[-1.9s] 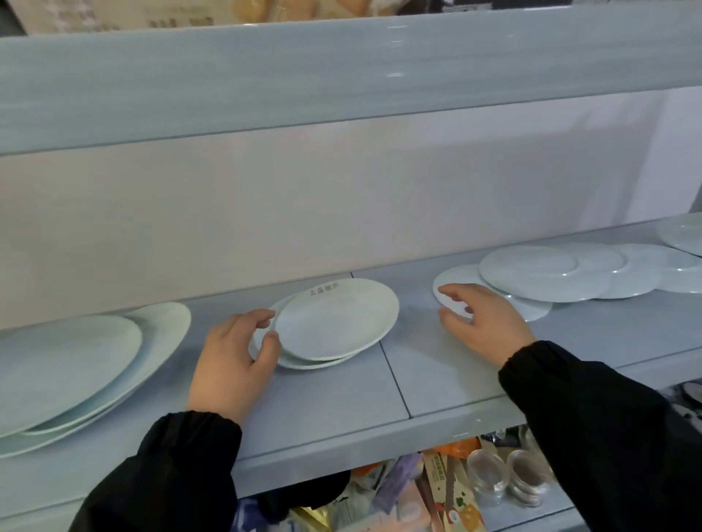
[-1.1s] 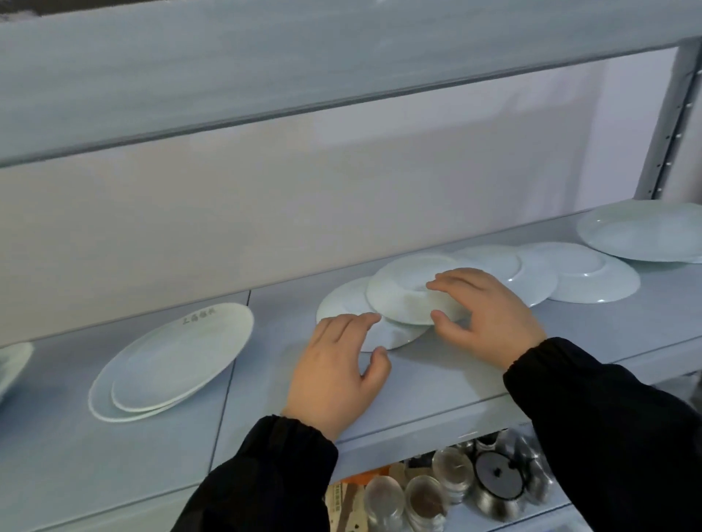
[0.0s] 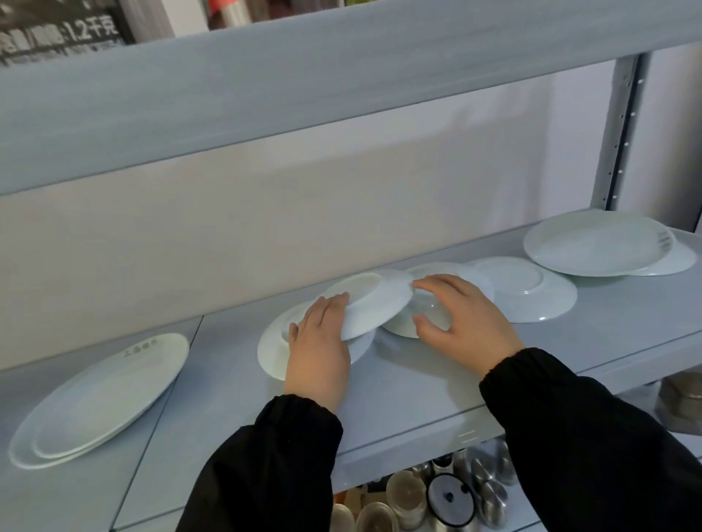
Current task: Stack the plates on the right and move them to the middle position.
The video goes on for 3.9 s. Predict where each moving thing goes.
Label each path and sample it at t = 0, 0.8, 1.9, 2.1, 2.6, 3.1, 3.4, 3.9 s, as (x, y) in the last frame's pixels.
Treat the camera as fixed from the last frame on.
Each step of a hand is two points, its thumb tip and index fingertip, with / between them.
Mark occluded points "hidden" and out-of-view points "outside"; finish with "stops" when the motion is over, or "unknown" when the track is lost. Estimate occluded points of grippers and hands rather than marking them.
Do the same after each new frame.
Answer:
small white plate: (360, 304) (189, 303) (84, 393) (84, 393) (79, 395) (71, 400) stops
left hand: (325, 344)/(343, 292) (135, 349)/(134, 326) outside/(10, 375) outside/(5, 377) outside outside outside (206, 375)/(212, 336)
right hand: (419, 317)/(414, 282) (241, 395)/(240, 354) (185, 396)/(195, 361) (184, 400)/(193, 366) (179, 403)/(189, 369) (183, 403)/(184, 370) (212, 397)/(214, 363) (321, 352)/(325, 322)

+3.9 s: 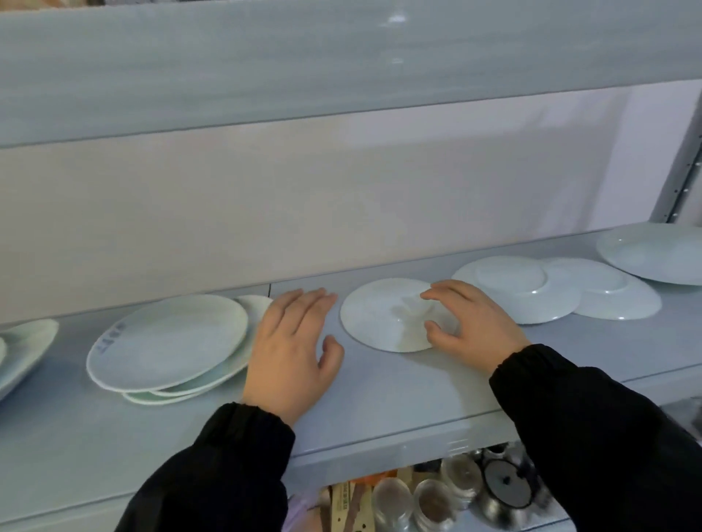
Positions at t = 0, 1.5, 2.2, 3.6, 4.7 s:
small white plate: (397, 315) (420, 373) (211, 279) (208, 324) (208, 324)
left hand: (323, 334)/(327, 297) (385, 429)/(405, 371) (154, 301)/(146, 278) (246, 366)/(242, 340) (463, 325)/(447, 309)
right hand: (430, 325)/(423, 298) (466, 303)/(456, 286) (334, 336)/(329, 316) (324, 337)/(317, 321) (530, 302)/(521, 286)

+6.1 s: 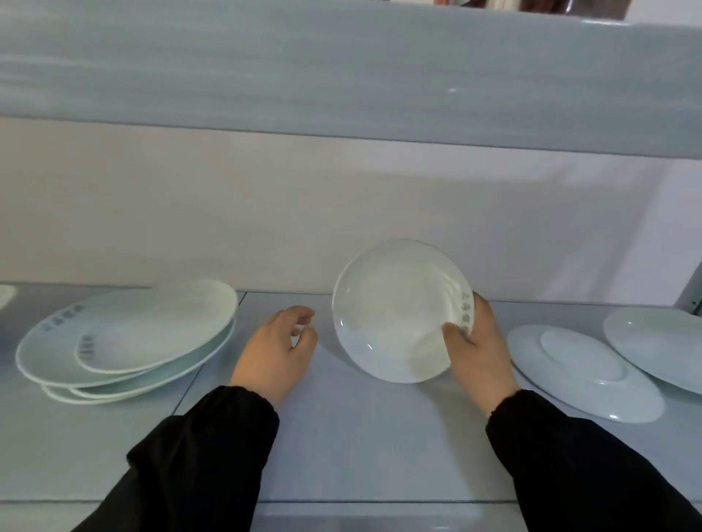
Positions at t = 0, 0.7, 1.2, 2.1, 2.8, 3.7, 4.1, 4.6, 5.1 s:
small white plate: (403, 312) (382, 352) (363, 362) stops
small white plate: (664, 347) (664, 347) (664, 347) (664, 347) outside (574, 297) (425, 324) (403, 336) (403, 336)
left hand: (307, 327)/(313, 311) (308, 340)/(316, 323) (312, 341)/(322, 330) (313, 349)/(323, 331) (308, 348)/(324, 332) (307, 342)/(321, 325) (304, 339)/(317, 321) (306, 341)/(318, 325) (302, 342)/(312, 324)
right hand: (452, 325)/(453, 291) (410, 369)/(397, 346) (412, 362)/(405, 336) (579, 358)/(577, 336) (679, 395)/(661, 380) (576, 357)/(547, 314) (450, 370)/(418, 352) (417, 389)/(413, 370) (420, 383)/(415, 355)

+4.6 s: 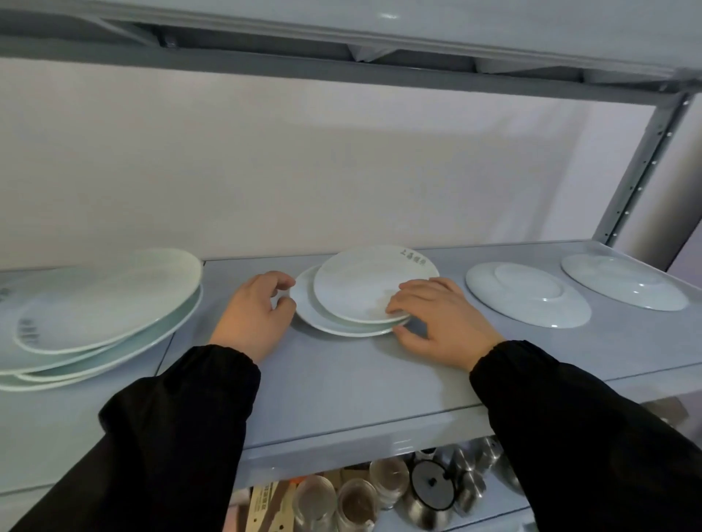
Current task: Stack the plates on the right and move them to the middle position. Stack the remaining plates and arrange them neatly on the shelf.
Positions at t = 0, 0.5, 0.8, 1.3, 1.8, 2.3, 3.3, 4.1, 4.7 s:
small white plate: (376, 284) (414, 285) stops
small white plate: (528, 294) (528, 294) (528, 294) (528, 294) (532, 293) (554, 325) (365, 247) (340, 285) (336, 283)
left hand: (283, 297)/(293, 281) (280, 297)/(287, 280) (277, 292)/(275, 266) (455, 290)/(448, 259) (571, 310)/(540, 272) (630, 369)/(569, 307) (351, 254)/(338, 232) (303, 290)/(278, 259) (351, 284)/(319, 252)
right hand: (397, 326)/(391, 311) (400, 320)/(392, 297) (441, 308)/(427, 278) (561, 293)/(538, 267) (590, 291)/(562, 265) (589, 285)/(573, 265) (477, 301)/(463, 282) (469, 301)/(460, 284) (472, 303)/(461, 283)

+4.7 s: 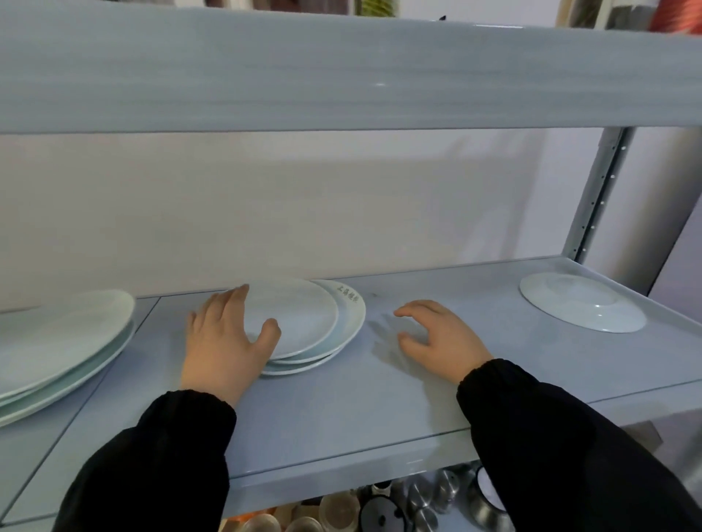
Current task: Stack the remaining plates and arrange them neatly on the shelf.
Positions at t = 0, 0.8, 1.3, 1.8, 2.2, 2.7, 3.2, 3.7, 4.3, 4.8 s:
small white plate: (581, 302) (581, 302) (555, 305) (490, 383) (462, 398) (435, 336) (382, 272) (329, 280) (310, 309) (306, 312)
left hand: (269, 322)/(245, 289) (474, 331)/(452, 301) (483, 320)/(451, 296) (472, 318)/(445, 292) (440, 325)/(431, 299) (364, 338)/(362, 298) (228, 321)/(223, 287) (203, 316)/(202, 285) (209, 314)/(206, 288) (212, 319)/(207, 294)
right hand: (403, 334)/(396, 313) (550, 311)/(540, 285) (570, 314)/(567, 290) (545, 413)/(501, 342) (518, 449)/(477, 356) (492, 350)/(458, 325) (421, 284)/(411, 290) (364, 294)/(356, 272) (354, 307)/(354, 274) (337, 308)/(344, 284)

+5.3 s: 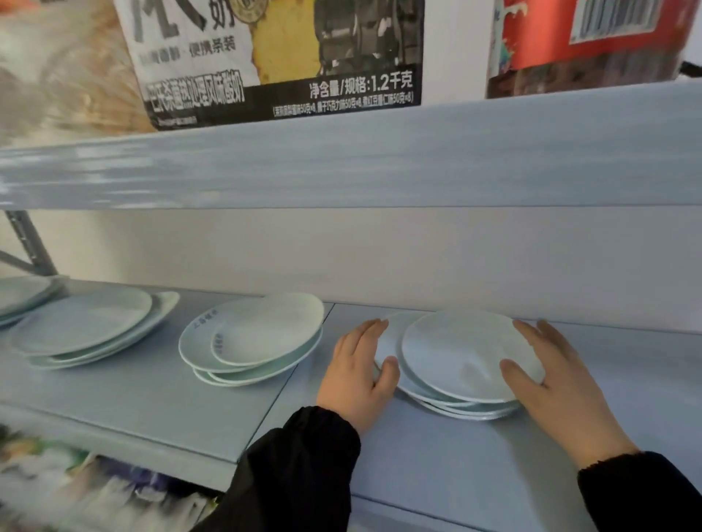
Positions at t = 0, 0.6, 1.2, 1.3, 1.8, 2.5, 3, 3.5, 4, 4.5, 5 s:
small white plate: (214, 381) (214, 381) (214, 381) (214, 381) (214, 381) (228, 381) (219, 392) (200, 424) (193, 432) (182, 433) (181, 432)
small white plate: (280, 365) (280, 365) (280, 365) (280, 365) (272, 377) (253, 375) (246, 385) (236, 413) (230, 421) (221, 422) (220, 422)
small white plate: (201, 340) (201, 340) (201, 340) (201, 340) (203, 341) (244, 371) (236, 381) (220, 410) (214, 418) (204, 419) (205, 419)
small white plate: (268, 329) (268, 329) (268, 329) (268, 329) (264, 332) (260, 340) (253, 349) (245, 372) (239, 378) (231, 378) (232, 378)
left hand: (390, 357)/(386, 319) (215, 312)/(227, 277) (170, 312)/(183, 297) (174, 314)/(187, 299) (186, 320)/(201, 304) (201, 342)/(217, 322) (186, 357)/(196, 364) (169, 368)/(193, 355) (164, 385)/(191, 355) (164, 417)/(207, 350) (157, 391)/(205, 349)
right hand: (505, 364)/(514, 322) (342, 340)/(344, 300) (289, 327)/(310, 301) (288, 327)/(307, 301) (278, 338)/(306, 314) (279, 354)/(297, 325) (273, 363)/(297, 332) (271, 390)/(292, 354) (256, 389)/(292, 351) (202, 440)/(244, 360) (212, 424)/(268, 351)

